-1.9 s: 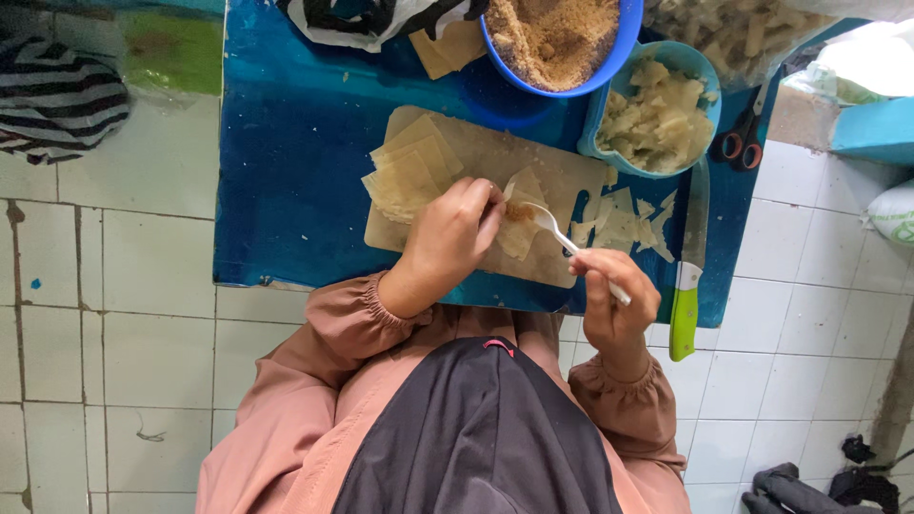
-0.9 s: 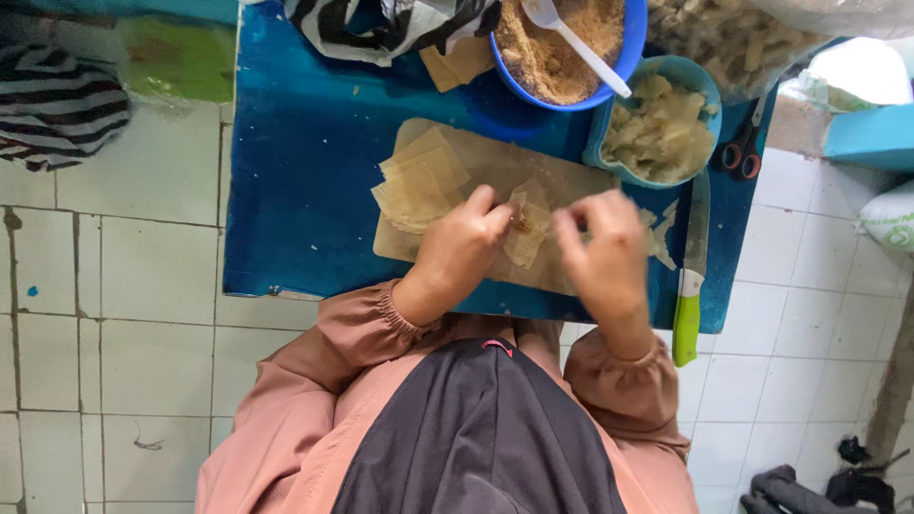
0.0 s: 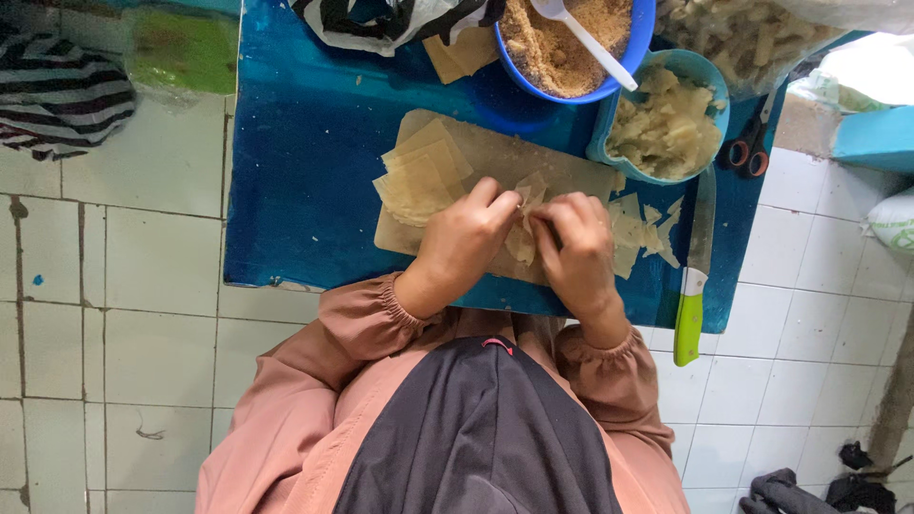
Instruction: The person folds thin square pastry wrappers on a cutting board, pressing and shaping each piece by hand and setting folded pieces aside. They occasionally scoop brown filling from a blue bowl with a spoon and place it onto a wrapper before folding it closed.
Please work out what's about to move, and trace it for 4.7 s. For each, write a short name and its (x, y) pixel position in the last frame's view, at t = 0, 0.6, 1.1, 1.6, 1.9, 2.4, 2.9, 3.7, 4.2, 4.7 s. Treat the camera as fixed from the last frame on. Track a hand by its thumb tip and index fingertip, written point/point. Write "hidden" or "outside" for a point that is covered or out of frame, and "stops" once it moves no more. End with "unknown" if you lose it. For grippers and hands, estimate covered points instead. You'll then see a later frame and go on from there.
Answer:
thin pastry wrapper: (526, 217) (522, 204) (525, 199) (526, 200) (526, 199) (526, 194) (527, 183) (532, 167) (558, 143) hidden
left hand: (511, 215)/(512, 207) (503, 229)/(508, 214) (507, 213)/(504, 208) (514, 199)/(512, 193) (510, 204)/(505, 199) (512, 198)/(516, 190) (519, 190)/(520, 172) (517, 190)/(531, 148) (427, 212)/(416, 156) (417, 213)/(408, 165)
right hand: (536, 219)/(539, 210) (532, 218)/(540, 213) (530, 216)/(532, 207) (534, 208)/(537, 204) (534, 201)/(538, 196) (535, 196)/(540, 193) (529, 199)/(537, 189) (542, 200)/(543, 168) (562, 169)/(568, 154) outside

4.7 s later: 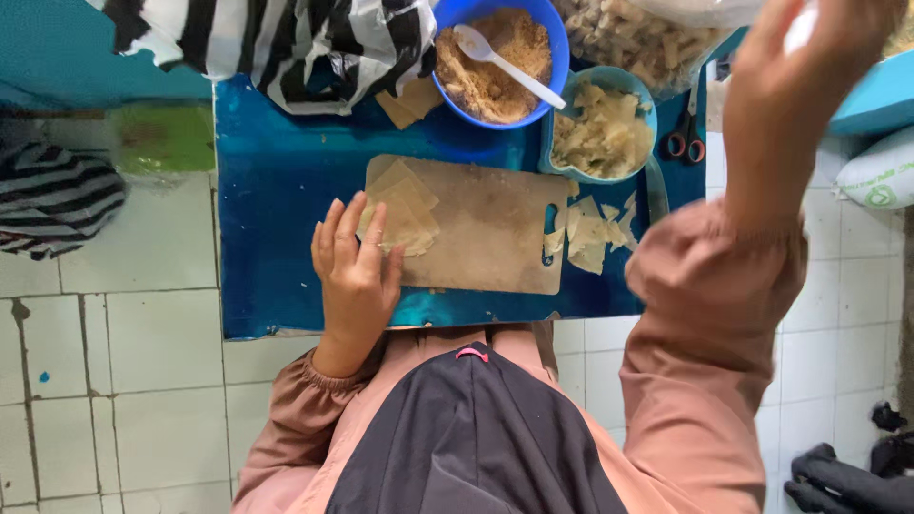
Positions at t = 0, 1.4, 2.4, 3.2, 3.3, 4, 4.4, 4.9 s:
square pastry wrapper: hidden (555, 235) (524, 214) (493, 209) stops
rounded pastry wrapper piece: (587, 236) (615, 212) (587, 235) (489, 291) (457, 290) (466, 311) (471, 315) (476, 282)
left hand: (398, 248)/(381, 206) (535, 246)/(543, 224) (505, 227)/(508, 207) (485, 278)/(482, 270) (460, 275)/(464, 263) (453, 297)/(462, 283) (466, 307)/(467, 290) (470, 285)/(471, 272)
right hand: outside (622, 213)/(627, 211) (613, 230)/(618, 217) (527, 271)/(535, 226) (522, 263)/(522, 234) (491, 279)/(492, 262) (492, 295)/(491, 276) (520, 246)/(524, 230)

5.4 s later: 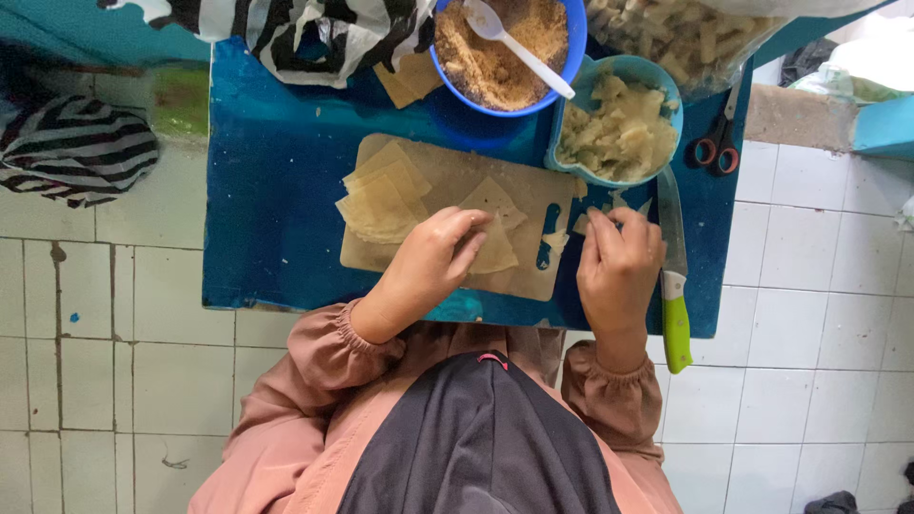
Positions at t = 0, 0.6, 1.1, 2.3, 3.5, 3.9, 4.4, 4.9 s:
green-handled knife: (673, 268) (673, 268) (673, 268) (522, 268) (535, 275) (547, 282) (541, 277) (529, 270)
rounded pastry wrapper piece: (491, 247) (492, 234) (495, 229) (484, 227) stops
left hand: (482, 237)/(490, 216) (477, 228)/(481, 202) (468, 221)/(469, 204) (462, 277)/(463, 241) (460, 283)/(479, 251) (464, 285)/(480, 249) (460, 280)/(481, 245) (462, 275)/(470, 249)
right hand: (591, 229)/(592, 216) (508, 252)/(516, 249) (616, 256)/(616, 252) (549, 298)/(507, 249) (555, 300)/(507, 257) (569, 304)/(527, 266) (551, 296)/(522, 255) (551, 292)/(506, 247)

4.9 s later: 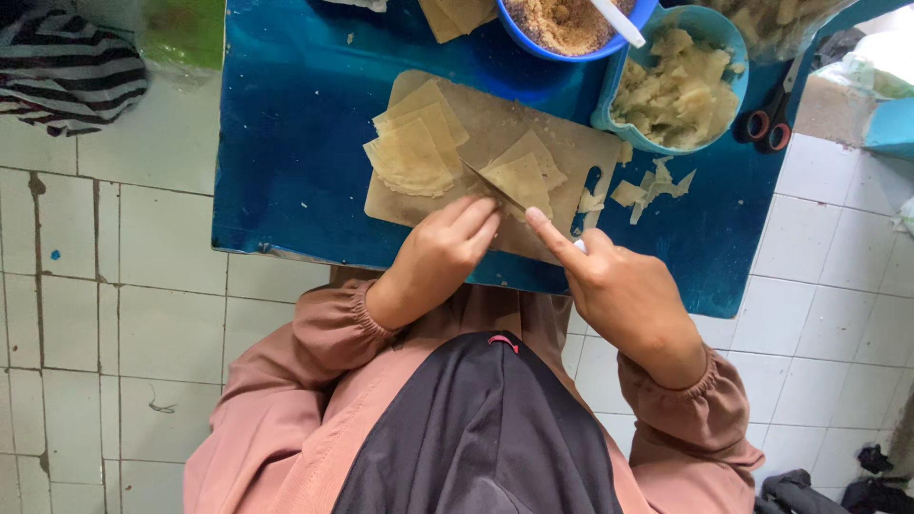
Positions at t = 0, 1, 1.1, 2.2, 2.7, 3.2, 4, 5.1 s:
green-handled knife: (563, 236) (706, 281) (713, 282) (695, 261) stops
rounded pastry wrapper piece: (517, 186) (517, 186) (517, 186) (528, 212) (518, 212) (521, 217) (530, 241) (524, 176)
left hand: (484, 237)/(496, 210) (570, 272)/(594, 253) (597, 270)/(619, 255) (507, 198)/(505, 185) (504, 210)/(514, 175) (499, 205)/(510, 170) (521, 236)/(524, 214) (489, 180)/(469, 158)
right hand: (576, 262)/(535, 211) (684, 296)/(736, 254) (687, 299)/(736, 260) (563, 219)/(551, 207) (547, 199)/(534, 178) (558, 171)/(539, 152) (547, 242)/(555, 221) (639, 152)/(638, 130)

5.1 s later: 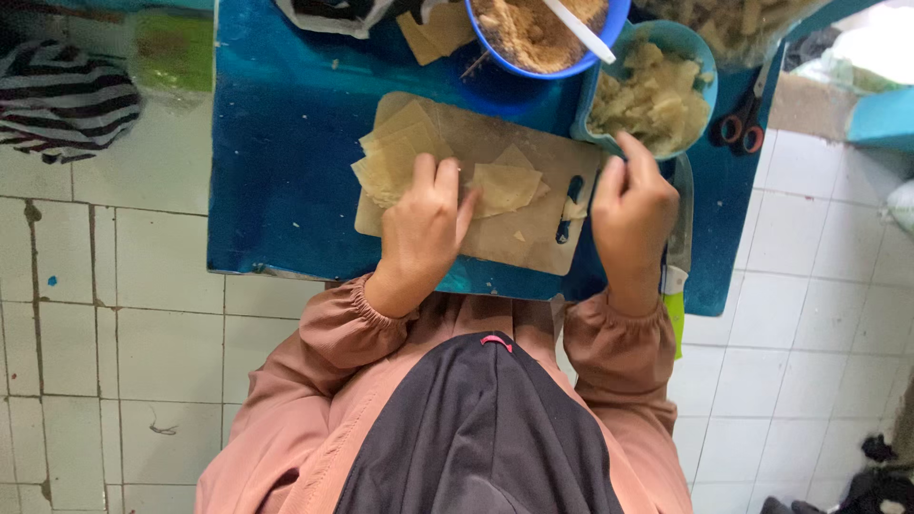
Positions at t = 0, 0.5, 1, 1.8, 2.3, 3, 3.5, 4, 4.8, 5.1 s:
white plastic spoon: (567, 17) (567, 17) (567, 17) (567, 17) (567, 17) (567, 17) (598, 18) outside (574, 205) (532, 226)
left hand: (477, 192)/(456, 171) (480, 188)/(473, 178) (488, 195)/(476, 188) (486, 182)/(478, 176) (491, 180)/(474, 172) (488, 186)/(473, 180) (493, 190)/(483, 185) (491, 191)/(480, 188) (484, 193)/(474, 188) (491, 197)/(482, 192)
right hand: (620, 159)/(618, 137) (577, 134)/(592, 148) (587, 139)/(603, 126) (560, 184)/(551, 157) (587, 180)/(574, 145) (601, 201)/(590, 180) (639, 31)/(641, 23) outside (617, 214)/(603, 204) (546, 258)/(538, 249)

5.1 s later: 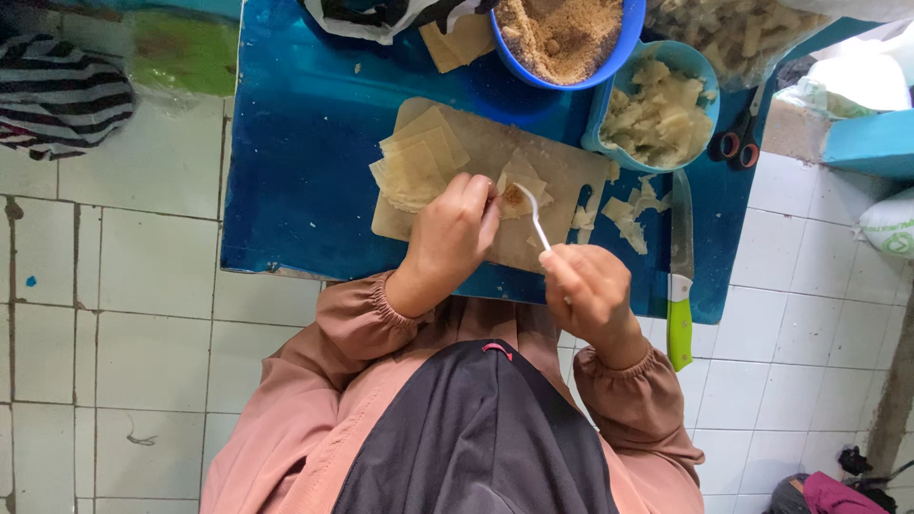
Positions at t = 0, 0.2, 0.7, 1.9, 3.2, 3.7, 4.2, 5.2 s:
white plastic spoon: (541, 233) (579, 215) (565, 37) stops
square pastry wrapper: (521, 186) (521, 186) (522, 188) (513, 190) (509, 182) (512, 179) (511, 175) (508, 154)
left hand: (499, 204)/(491, 199) (502, 203)/(495, 198) (505, 204)/(504, 190) (475, 230)/(500, 183) (495, 175)/(492, 168) (499, 174)/(503, 173) (505, 172)/(501, 162) (473, 176)/(488, 116)
right hand: (553, 265)/(547, 255) (591, 245)/(588, 237) (602, 118)/(627, 84) (527, 225)/(525, 201) (522, 181)/(528, 176) (521, 192)/(522, 184) (521, 174)/(528, 169) (526, 180)/(525, 138)

